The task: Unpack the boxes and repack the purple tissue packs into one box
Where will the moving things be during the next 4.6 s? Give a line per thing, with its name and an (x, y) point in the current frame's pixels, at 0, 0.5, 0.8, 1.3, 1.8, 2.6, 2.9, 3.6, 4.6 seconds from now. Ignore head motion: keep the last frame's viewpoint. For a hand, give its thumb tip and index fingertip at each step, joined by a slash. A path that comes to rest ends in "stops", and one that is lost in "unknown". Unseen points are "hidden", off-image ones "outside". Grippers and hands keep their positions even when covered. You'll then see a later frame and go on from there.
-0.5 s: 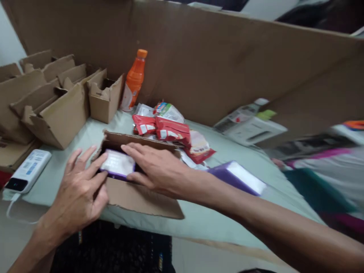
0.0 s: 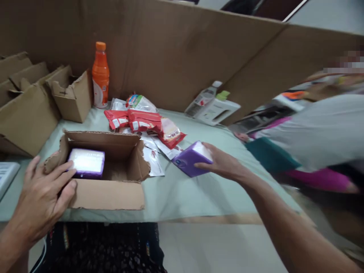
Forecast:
open cardboard box: (102, 171) (100, 178) (100, 180) (99, 177) (102, 176) (100, 166) (102, 172) (102, 162) (90, 205)
purple tissue pack: (192, 159) (149, 147) (115, 169) (117, 171) (117, 171) (117, 171) (117, 171) (117, 171) hidden
left hand: (73, 183)/(78, 172) (79, 179)/(79, 173) (79, 180)/(79, 175) (68, 198)/(69, 181) (65, 201)/(66, 179) (66, 188)/(72, 166) (63, 198)/(77, 172) (71, 170)/(72, 152) (51, 211)/(57, 200)
right hand: (195, 156)/(195, 142) (145, 163)/(146, 119) (123, 177)/(116, 158) (152, 170)/(142, 165) (140, 176)/(126, 170) (133, 161)/(123, 141) (127, 163)/(116, 148) (133, 148)/(130, 128) (125, 235)/(97, 202)

